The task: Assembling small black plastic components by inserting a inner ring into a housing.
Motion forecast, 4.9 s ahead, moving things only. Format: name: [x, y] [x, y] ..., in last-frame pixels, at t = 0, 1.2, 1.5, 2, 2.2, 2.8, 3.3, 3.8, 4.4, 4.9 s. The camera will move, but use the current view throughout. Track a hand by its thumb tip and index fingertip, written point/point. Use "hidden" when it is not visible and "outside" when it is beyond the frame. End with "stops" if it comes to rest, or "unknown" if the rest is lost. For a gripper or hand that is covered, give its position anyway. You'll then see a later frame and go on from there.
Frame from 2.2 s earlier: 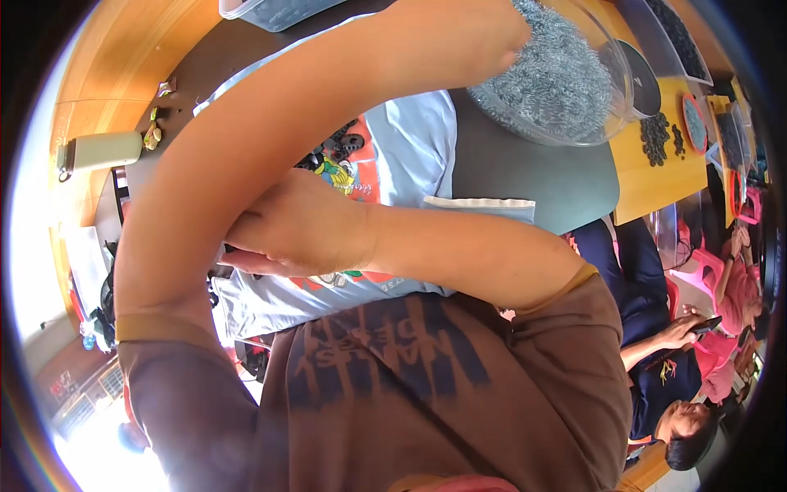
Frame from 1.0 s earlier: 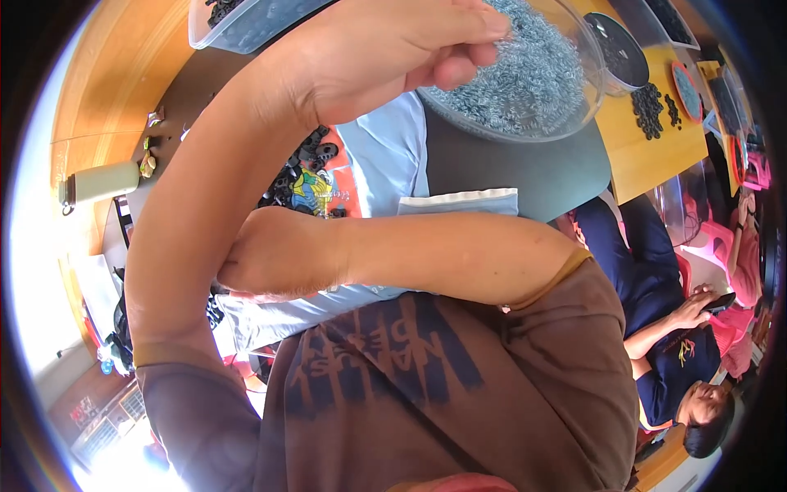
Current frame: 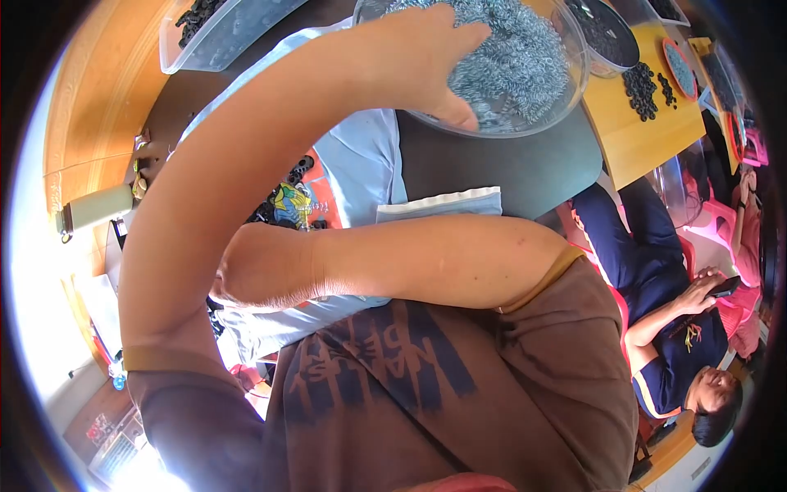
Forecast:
handful of metal springs: hidden [491, 18] [423, 28] [338, 176] [341, 192] [344, 197] [349, 207] stops
light blue printed T-shirt: [330, 172] [330, 172] [330, 172] [346, 227] [345, 228] [342, 229] [312, 201] stops
black plastic housing: hidden hidden [419, 255] [477, 205] [477, 205] [478, 203] [383, 210] [388, 221] [384, 249] [376, 268]
left hand: [481, 74]/[484, 37] [510, 13]/outside [405, 91]/[413, 81] [347, 191]/[344, 161] [336, 192]/[327, 179] [315, 213]/[315, 181] [279, 244]/[282, 220] [307, 245]/[308, 227] [300, 241]/[297, 228] [289, 282]/[312, 245]
right hand: [234, 292]/[239, 284] [278, 317]/[275, 310] [394, 260]/[391, 246] [456, 204]/[458, 190] [455, 203]/[456, 189] [453, 204]/[456, 186] [384, 224]/[375, 207] [388, 234]/[381, 214] [379, 269]/[361, 242] [370, 286]/[350, 260]

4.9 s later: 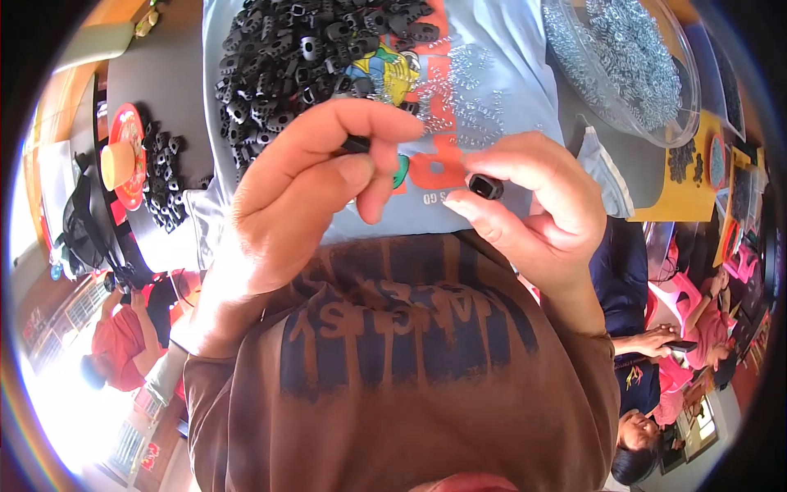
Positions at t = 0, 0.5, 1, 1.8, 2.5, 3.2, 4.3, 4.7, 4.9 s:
black plastic housing: [486, 187] [587, 212] [573, 211] [549, 210] [484, 237] [469, 226] [428, 198] [429, 204] [431, 205]
small metal spring: hidden hidden hidden [498, 194] [483, 209] [464, 227] [422, 198] hidden hidden
black plastic insert: [355, 145] hidden hidden hidden hidden hidden [365, 201] [399, 207] [405, 208]
left hand: [354, 159]/[401, 125] [366, 200]/[394, 188] [428, 219]/[447, 200] [464, 198]/[480, 187] [429, 241]/[468, 217] [380, 241]/[446, 209] [338, 205]/[376, 175] [371, 211]/[398, 181] [378, 216]/[401, 187]
right hand: [455, 205]/[464, 163] [554, 213]/[573, 189] [568, 190]/[585, 173] [511, 217]/[542, 188] [451, 265]/[474, 231] [436, 260]/[449, 212] [410, 235]/[407, 184] [407, 250]/[407, 200] [412, 252]/[414, 208]

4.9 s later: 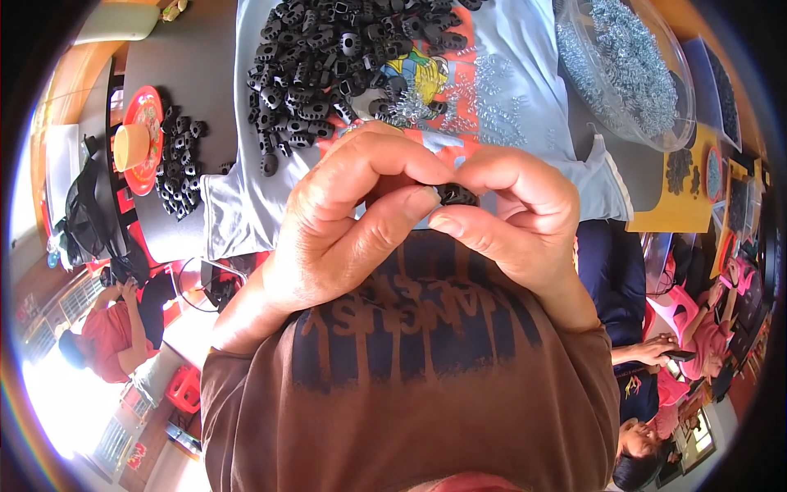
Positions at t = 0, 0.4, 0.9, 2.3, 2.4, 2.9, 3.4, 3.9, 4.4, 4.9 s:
black plastic housing: [459, 194] [456, 198] [447, 201] [431, 171] [431, 173] [416, 165] [419, 169] hidden hidden hidden
left hand: [412, 200]/[438, 171] [407, 212]/[424, 173] [401, 205]/[421, 197] [416, 179]/[433, 114] [420, 181]/[436, 116] [406, 182]/[412, 103] [413, 191]/[420, 107] [373, 184]/[375, 140] [365, 132]/[371, 100] [420, 57]/[439, 31]
right hand: [437, 239]/[443, 196] [442, 227]/[441, 186] [437, 222]/[444, 192] [458, 163]/[420, 150] [459, 163]/[424, 152] [442, 157]/[408, 150] [431, 160]/[403, 151] unknown

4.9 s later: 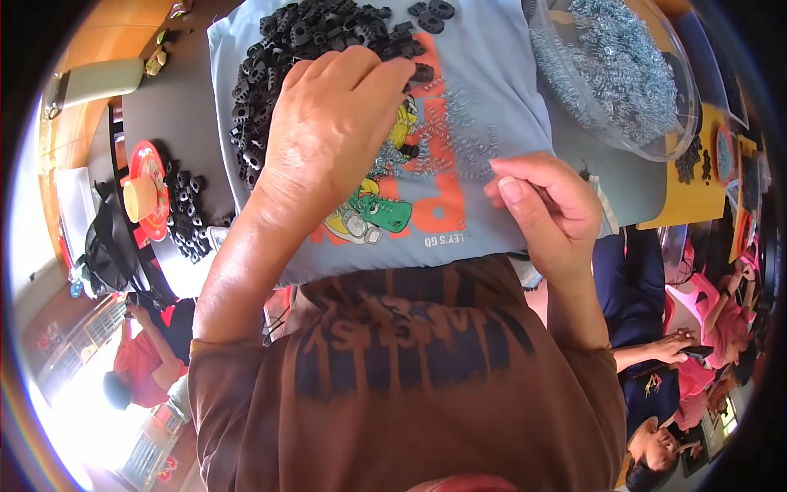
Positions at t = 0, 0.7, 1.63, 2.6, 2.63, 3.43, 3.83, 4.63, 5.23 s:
black plastic housing: [422, 74] [416, 70] [462, 133] [480, 156] [480, 157] [486, 161] [463, 177] [425, 206] [436, 199]
small metal spring: hidden hidden hidden hidden hidden hidden [451, 172] [416, 205] [428, 198]
left hand: [388, 96]/[403, 66] [368, 107]/[366, 96] [404, 148]/[426, 117] [421, 119]/[432, 103] [421, 111]/[431, 98] [412, 103]/[423, 83] [410, 174]/[437, 152] [356, 195]/[388, 150] [384, 100]/[401, 81]
right hand: [503, 186]/[493, 167] [446, 71]/[444, 57] [482, 155]/[479, 85] [471, 177]/[466, 132] [470, 179]/[466, 132] [470, 184]/[480, 146] [445, 201]/[456, 162] [419, 231]/[414, 193] [423, 224]/[422, 185]

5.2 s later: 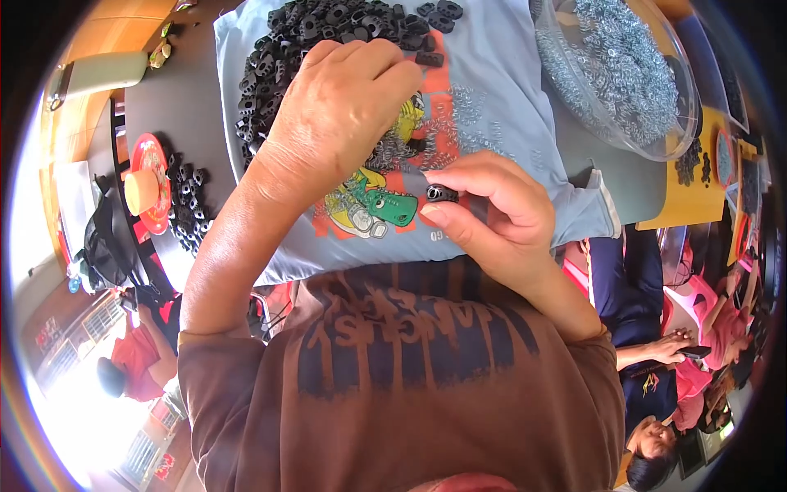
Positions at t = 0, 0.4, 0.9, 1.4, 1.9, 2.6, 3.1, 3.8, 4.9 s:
black plastic housing: [441, 193] [444, 193] [422, 202] [419, 202] [418, 211] [410, 214] [391, 225] [387, 228] [387, 240]
small metal spring: [434, 192] [437, 194] [416, 202] [415, 201] hidden hidden hidden hidden hidden
black plastic insert: hidden [401, 95] [393, 184] [394, 191] [396, 206] [397, 216] hidden hidden hidden
left hand: [391, 96]/[407, 78] [380, 100]/[405, 75] [365, 183]/[385, 153] [374, 204]/[383, 173] [381, 213]/[390, 188] [371, 242]/[387, 204] [393, 238]/[381, 197] [397, 237]/[382, 186] [395, 249]/[387, 192]
right hand: [428, 218]/[428, 179] [428, 217]/[426, 177] [417, 226]/[409, 188] [410, 230]/[407, 189] [408, 232]/[406, 200] [405, 235]/[402, 218] [398, 241]/[383, 226] [398, 243]/[383, 237] [396, 243]/[379, 233]

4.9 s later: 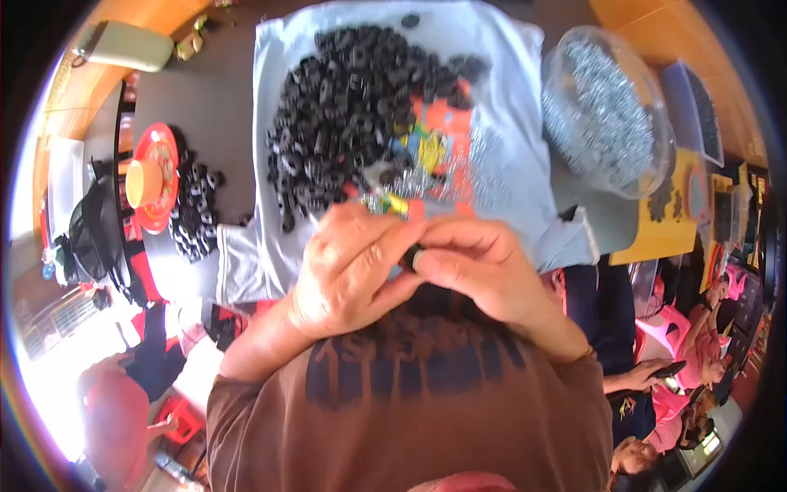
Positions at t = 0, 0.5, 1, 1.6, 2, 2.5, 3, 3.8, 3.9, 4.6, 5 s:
black plastic housing: [411, 257] outside hidden hidden hidden hidden hidden hidden hidden hidden hidden
black plastic housing: hidden hidden hidden [448, 90] [399, 173] [437, 210] [465, 241] [477, 239] [477, 238] [474, 234] [472, 203]
left hand: [409, 268]/[419, 214] [386, 262]/[395, 231] [379, 211]/[396, 184] [436, 98]/[454, 80] [387, 191]/[394, 151] [421, 259]/[415, 219] [417, 179]/[434, 161] [397, 204]/[405, 184] [396, 197]/[400, 181] [419, 210]/[427, 195] [429, 219]/[437, 204]
right hand: [422, 259]/[405, 250] outside [526, 187]/[507, 156] [512, 221]/[506, 204] [488, 216]/[482, 191] [420, 280]/[418, 247] [462, 253]/[464, 229] [472, 251]/[475, 226] [472, 250]/[475, 226] [468, 251]/[465, 223] [466, 221]/[463, 189]

